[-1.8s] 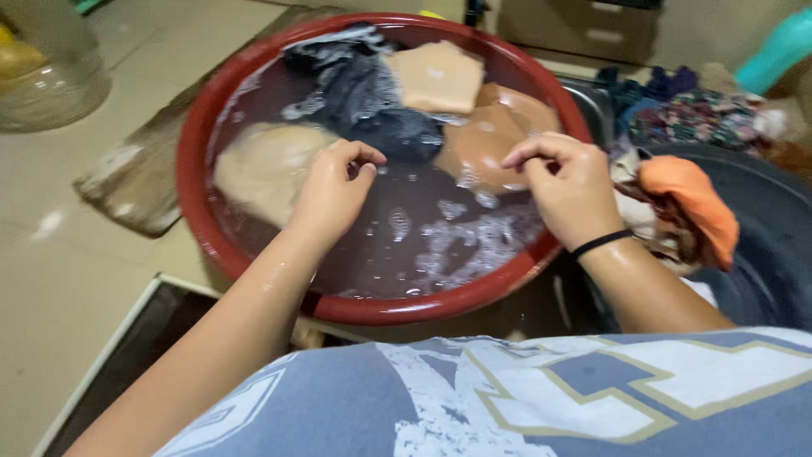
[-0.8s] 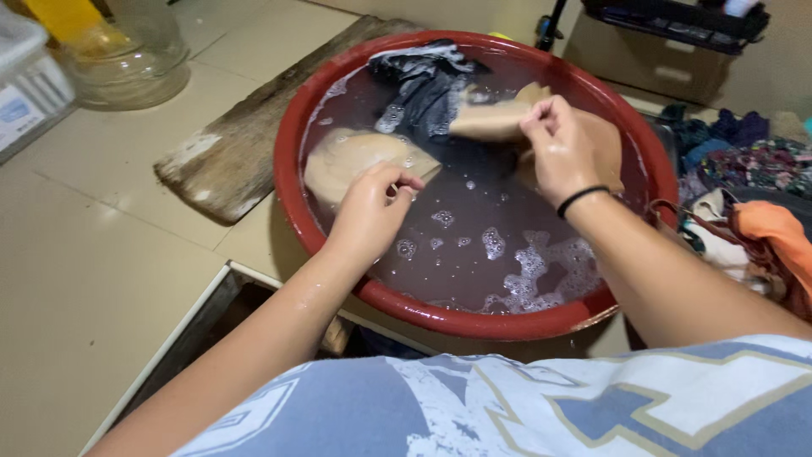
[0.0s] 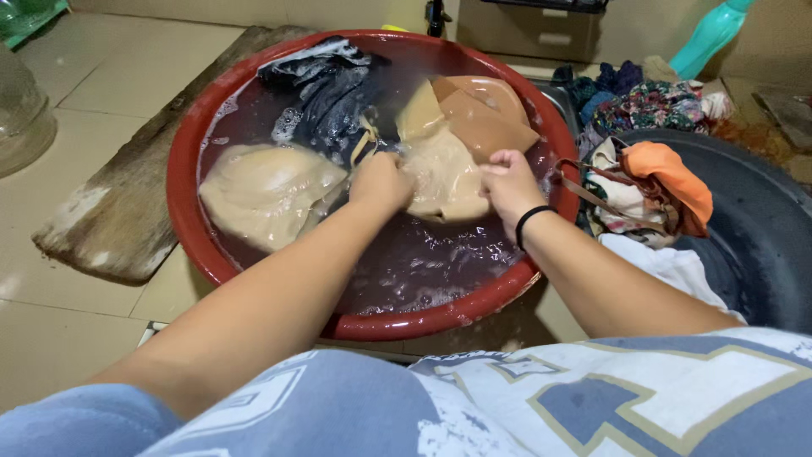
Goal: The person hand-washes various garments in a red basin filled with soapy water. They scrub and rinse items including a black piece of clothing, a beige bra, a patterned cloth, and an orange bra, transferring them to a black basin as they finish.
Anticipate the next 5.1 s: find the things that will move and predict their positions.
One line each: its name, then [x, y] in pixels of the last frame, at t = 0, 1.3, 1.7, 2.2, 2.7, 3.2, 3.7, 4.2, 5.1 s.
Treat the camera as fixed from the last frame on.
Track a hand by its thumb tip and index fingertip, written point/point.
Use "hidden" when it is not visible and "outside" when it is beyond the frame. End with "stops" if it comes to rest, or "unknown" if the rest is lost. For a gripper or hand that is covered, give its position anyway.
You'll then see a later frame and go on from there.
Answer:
beige bra: [441, 171] [375, 197] [377, 196] [366, 193] [434, 168] [420, 145] [415, 176] [402, 176] [419, 203]
left hand: [407, 179]/[402, 168] [472, 170]/[450, 188] [496, 172]/[475, 190] [486, 185]/[468, 193] [396, 240]/[397, 195] [386, 123]/[382, 116] [397, 172]/[392, 184] [370, 149]/[345, 146] [410, 172]/[398, 168]
right hand: [480, 170]/[488, 160] [467, 158]/[450, 180] [426, 165]/[410, 170] [419, 180]/[395, 185] [508, 142]/[482, 140] [480, 126]/[423, 146] [418, 176]/[397, 179] [451, 148]/[440, 170] [415, 193]/[398, 203]

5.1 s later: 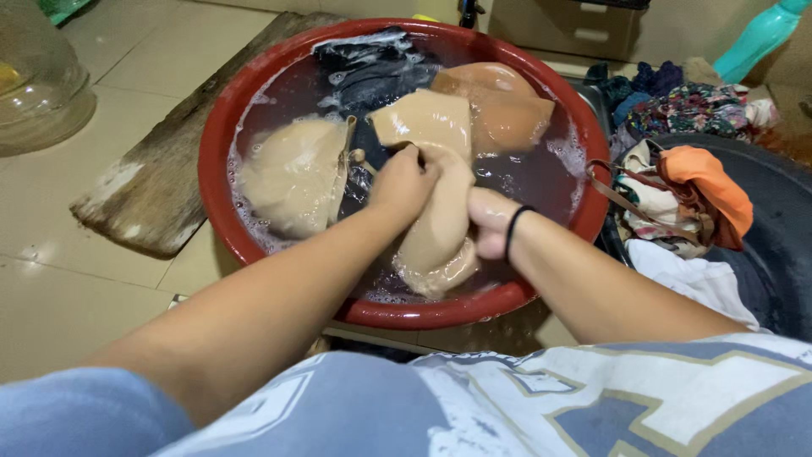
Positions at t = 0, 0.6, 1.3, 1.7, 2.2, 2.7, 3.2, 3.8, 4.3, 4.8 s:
beige bra: [444, 197] [448, 196] [451, 232] [455, 245] [476, 246] [424, 220] [416, 228] [478, 222] [465, 229] [443, 187]
left hand: [437, 165]/[425, 160] [420, 137]/[416, 143] [480, 153]/[474, 169] [475, 198]/[471, 203] [490, 170]/[489, 171] [424, 107]/[418, 138] [418, 161]/[412, 141] [503, 161]/[481, 165] [507, 161]/[496, 165] [406, 172]/[398, 164]
right hand: [440, 186]/[423, 195] [486, 162]/[474, 169] [451, 154]/[432, 162] [472, 165]/[458, 173] [478, 158]/[470, 166] [452, 133]/[430, 163] [439, 213]/[438, 212] [486, 150]/[463, 159] [472, 150]/[446, 156] [505, 125]/[513, 145]

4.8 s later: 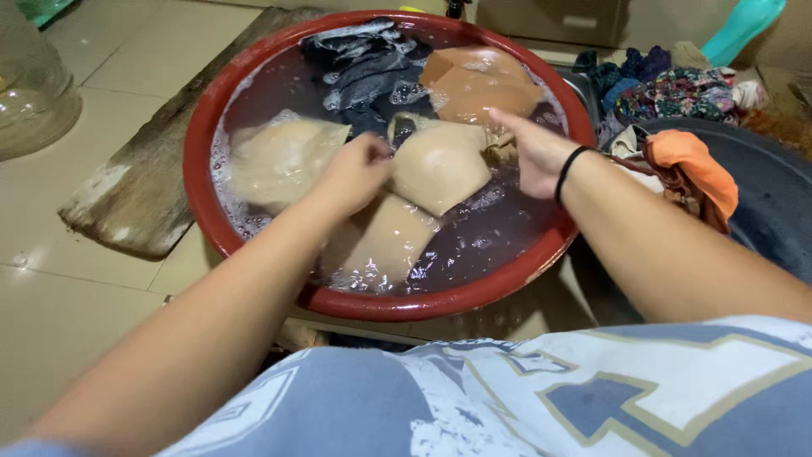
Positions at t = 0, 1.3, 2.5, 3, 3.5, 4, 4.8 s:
beige bra: [431, 178] [455, 153] [449, 165] [444, 171] [483, 145] [456, 180] [465, 151]
left hand: [393, 164]/[384, 156] [412, 138]/[406, 159] [411, 149]/[402, 134] [418, 157]/[395, 169] [502, 170]/[476, 176] [475, 149]/[461, 154] [463, 108]/[460, 122]
right hand: [491, 112]/[501, 133] [503, 116]/[489, 123] [431, 182]/[414, 196] [457, 177]/[455, 176] [441, 166]/[423, 171] [441, 151]/[430, 163] [463, 159]/[516, 138]

